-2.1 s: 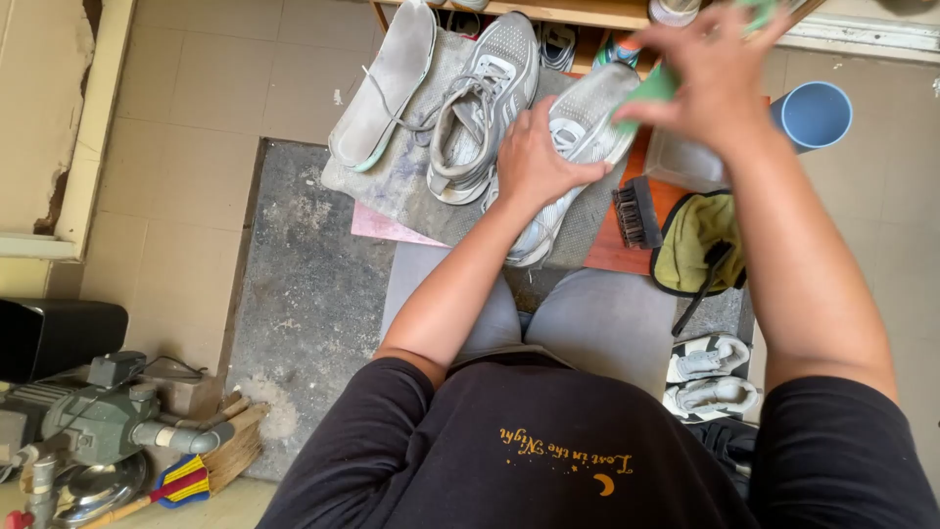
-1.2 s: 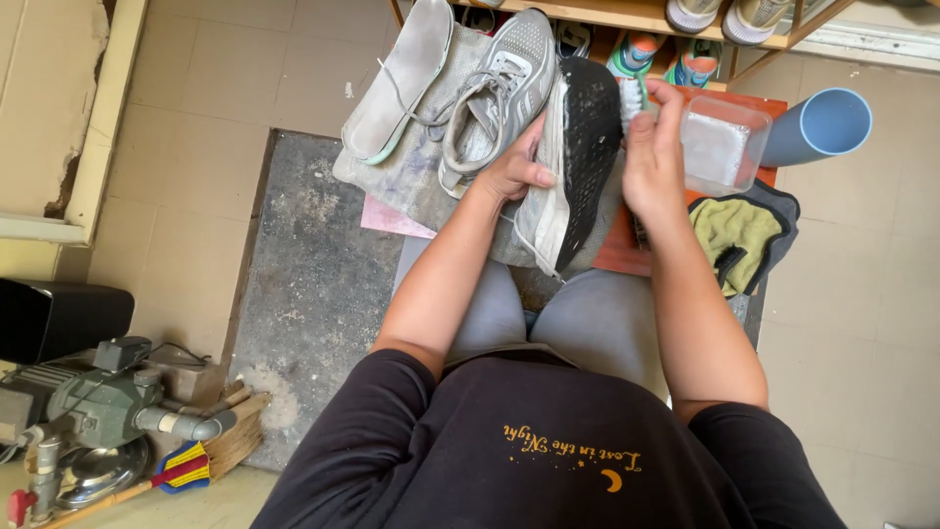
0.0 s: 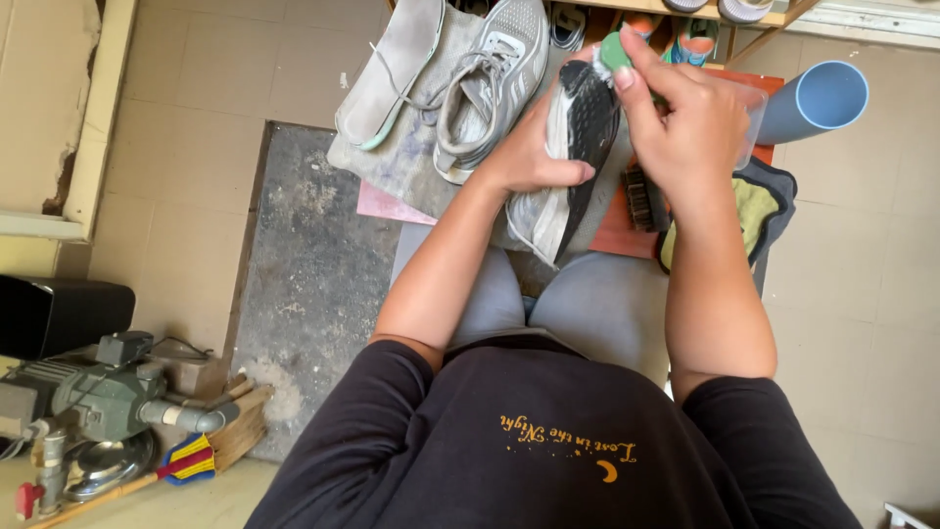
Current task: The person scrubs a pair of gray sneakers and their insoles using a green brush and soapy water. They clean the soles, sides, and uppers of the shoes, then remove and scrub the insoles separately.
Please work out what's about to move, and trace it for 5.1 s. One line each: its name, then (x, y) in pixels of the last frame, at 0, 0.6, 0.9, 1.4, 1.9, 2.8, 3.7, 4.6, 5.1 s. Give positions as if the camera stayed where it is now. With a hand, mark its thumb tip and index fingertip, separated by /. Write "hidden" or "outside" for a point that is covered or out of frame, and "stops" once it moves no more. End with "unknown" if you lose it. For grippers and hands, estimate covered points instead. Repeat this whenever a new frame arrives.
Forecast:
gray sneaker with black sole: (568, 159) (560, 162) (554, 169) (554, 163) (557, 156) (546, 146) (543, 138) (535, 136) (535, 133)
green scrub brush: (624, 66) (593, 92) (588, 107) (595, 108) (633, 88) (604, 117) (577, 149) (595, 151) (610, 154)
left hand: (592, 167)/(598, 52) (596, 176)/(609, 56) (577, 155)/(593, 33) (538, 117)/(565, 33) (536, 97)/(569, 64) (513, 85)/(541, 19) (501, 81)/(526, 9) (480, 79)/(508, 12) (474, 75)/(504, 60)
right hand: (626, 70)/(632, 33) (596, 101)/(598, 53) (582, 125)/(596, 83) (578, 123)/(577, 85) (621, 90)/(601, 78) (584, 115)/(577, 99) (548, 172)/(536, 145) (562, 166)/(554, 143) (594, 155)/(596, 127)

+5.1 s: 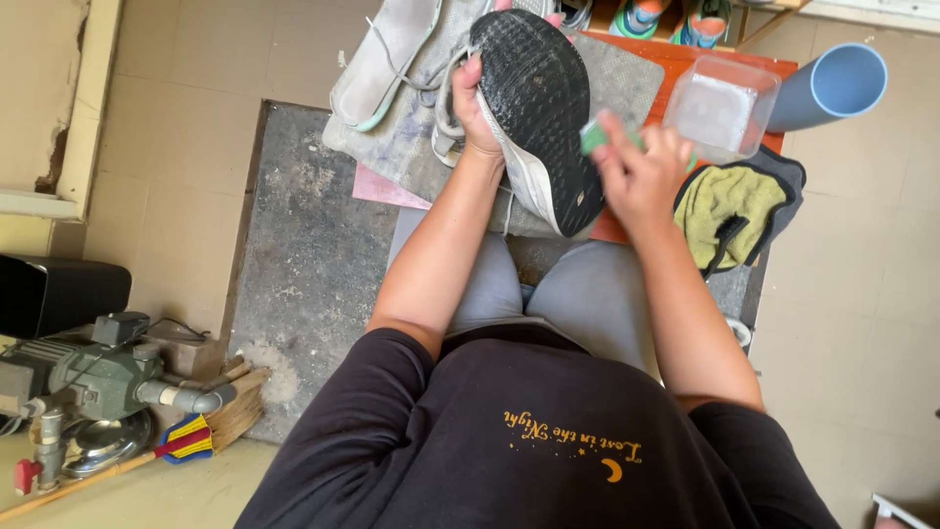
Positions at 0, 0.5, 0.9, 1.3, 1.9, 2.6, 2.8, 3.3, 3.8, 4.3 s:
gray sneaker with black sole: (538, 121) (528, 119) (511, 84) (510, 84) (569, 106) (597, 87) (590, 94) (584, 90) (572, 118) (586, 93)
green scrub brush: (614, 144) (585, 190) (590, 174) (601, 168) (627, 175) (659, 182) (650, 189) (711, 132) (724, 121) (735, 107)
left hand: (476, 59)/(507, 43) (459, 62)/outside (418, 36)/(445, 14) (411, 37)/(441, 10) (458, 27)/(494, 9) (617, 152)/(572, 91) (619, 212)/(543, 89) (566, 199)/(567, 84) (562, 217)/(553, 138) (564, 165)/(565, 103)
right hand: (598, 145)/(601, 116) (577, 191)/(583, 161) (585, 175)/(592, 141) (595, 169)/(605, 133) (712, 142)/(659, 110) (642, 180)/(665, 149) (645, 185)/(653, 157) (700, 150)/(719, 110) (725, 125)/(728, 127) (735, 115)/(745, 110)

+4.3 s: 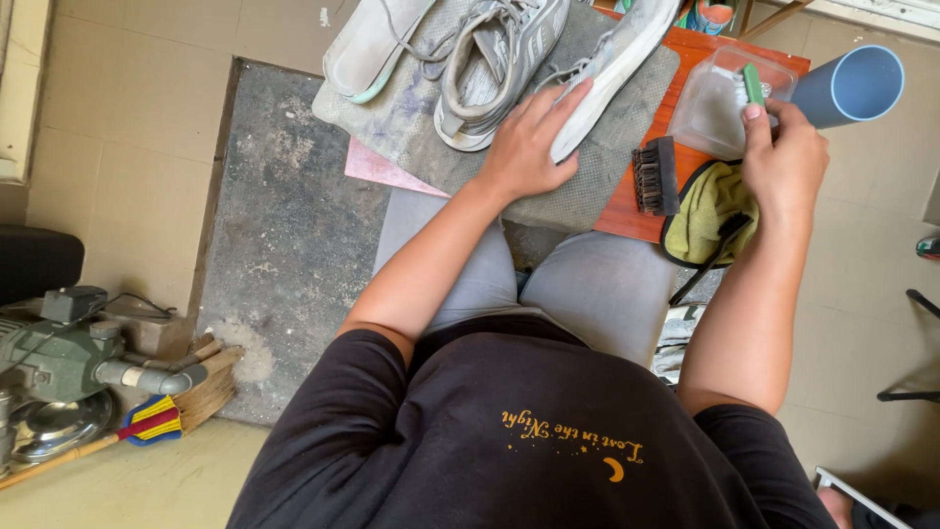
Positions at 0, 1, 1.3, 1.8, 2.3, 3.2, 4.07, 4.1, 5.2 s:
green scrub brush: (754, 100) (647, 96) (648, 96) (631, 111) (620, 117) (615, 122) (667, 62) (662, 65) (611, 129)
left hand: (575, 150)/(585, 84) (579, 160)/(585, 85) (579, 160)/(586, 87) (576, 168)/(590, 89) (575, 166)/(587, 82) (574, 162)/(583, 75) (567, 169)/(582, 75) (567, 168)/(581, 73) (584, 168)/(555, 57)
right hand: (755, 108)/(763, 103) (637, 98)/(619, 74) (633, 99)/(613, 75) (618, 104)/(619, 99) (607, 125)/(601, 88) (606, 128)/(604, 88) (645, 86)/(637, 46) (652, 77)/(648, 35) (570, 159)/(559, 147)

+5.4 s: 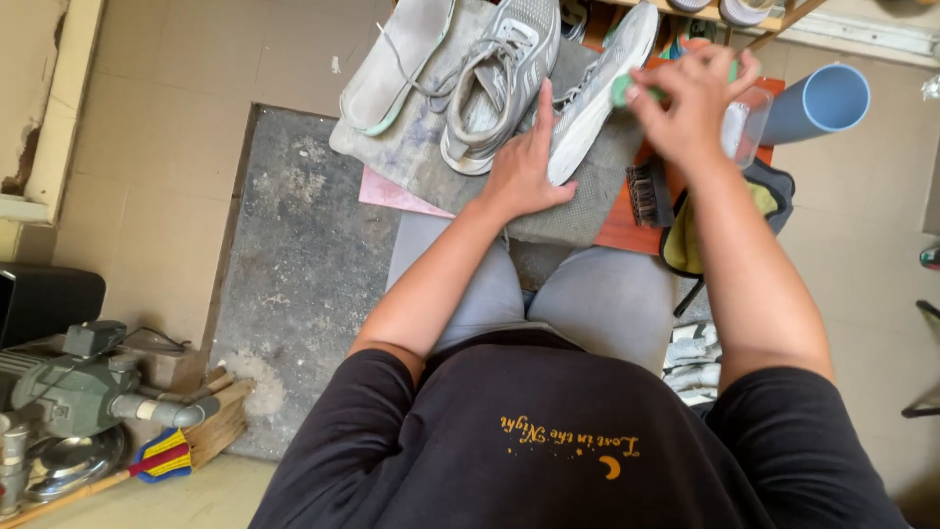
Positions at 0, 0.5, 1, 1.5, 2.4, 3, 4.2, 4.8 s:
gray sneaker with black sole: (596, 97) (604, 94) (599, 100) (601, 92) (600, 91) (596, 96) (593, 124) (593, 124)
green scrub brush: (658, 82) (592, 142) (651, 79) (593, 144) (601, 148) (641, 90) (649, 111) (635, 129)
left hand: (579, 186)/(547, 87) (575, 184)/(546, 95) (578, 185)/(544, 95) (570, 185)/(543, 96) (578, 180)/(551, 85) (573, 184)/(567, 104) (540, 202)/(564, 135) (540, 203)/(563, 133)
right hand: (632, 85)/(633, 73) (560, 174)/(571, 152) (622, 82)/(632, 70) (558, 169)/(563, 156) (586, 155)/(590, 120) (625, 104)/(618, 69) (634, 124)/(626, 94) (618, 152)/(605, 116)

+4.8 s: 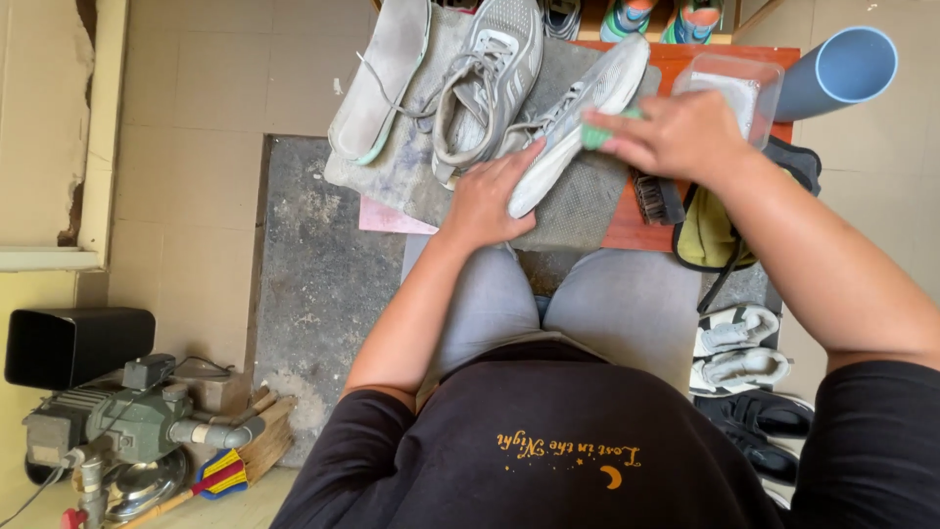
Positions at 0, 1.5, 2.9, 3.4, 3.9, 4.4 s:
green scrub brush: (617, 126) (613, 130) (611, 128) (548, 163) (560, 98) (554, 104)
left hand: (530, 213)/(541, 142) (539, 228)/(563, 164) (558, 206)/(562, 165) (558, 200)/(558, 190) (571, 208)/(570, 172) (567, 205)/(568, 170)
right hand: (602, 152)/(584, 117) (583, 162)/(562, 140) (603, 130)/(611, 102) (533, 178)/(516, 154) (540, 128)/(522, 110) (532, 121)/(526, 112)

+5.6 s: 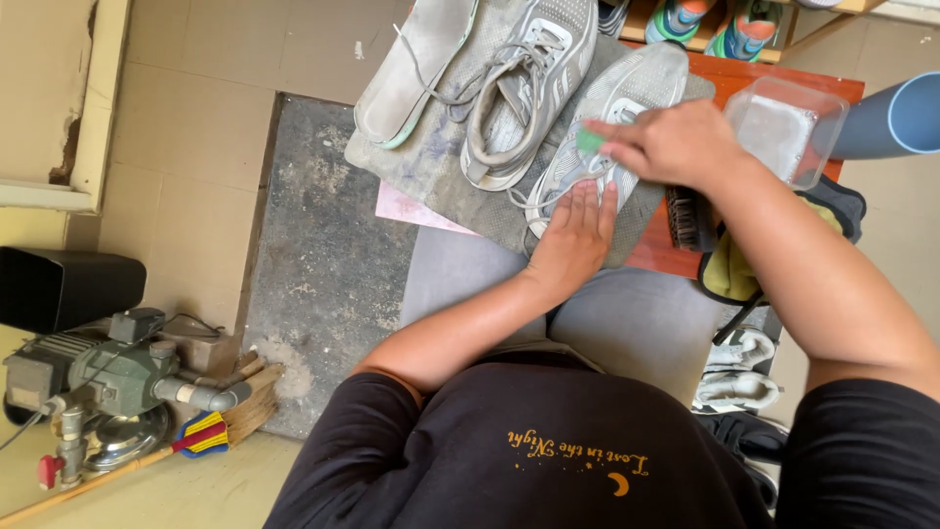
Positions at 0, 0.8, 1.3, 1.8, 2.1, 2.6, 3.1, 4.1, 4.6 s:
green scrub brush: (609, 143) (631, 161) (932, 117) (892, 105) (689, 133) (667, 100) (657, 76) (675, 58) (626, 92)
right hand: (607, 149)/(600, 113) (625, 176)/(642, 122) (889, 126)/(889, 116) (839, 116)/(859, 98) (674, 142)/(694, 102) (655, 117)/(663, 77) (633, 104)/(632, 68) (642, 75)/(625, 58) (603, 97)/(593, 80)

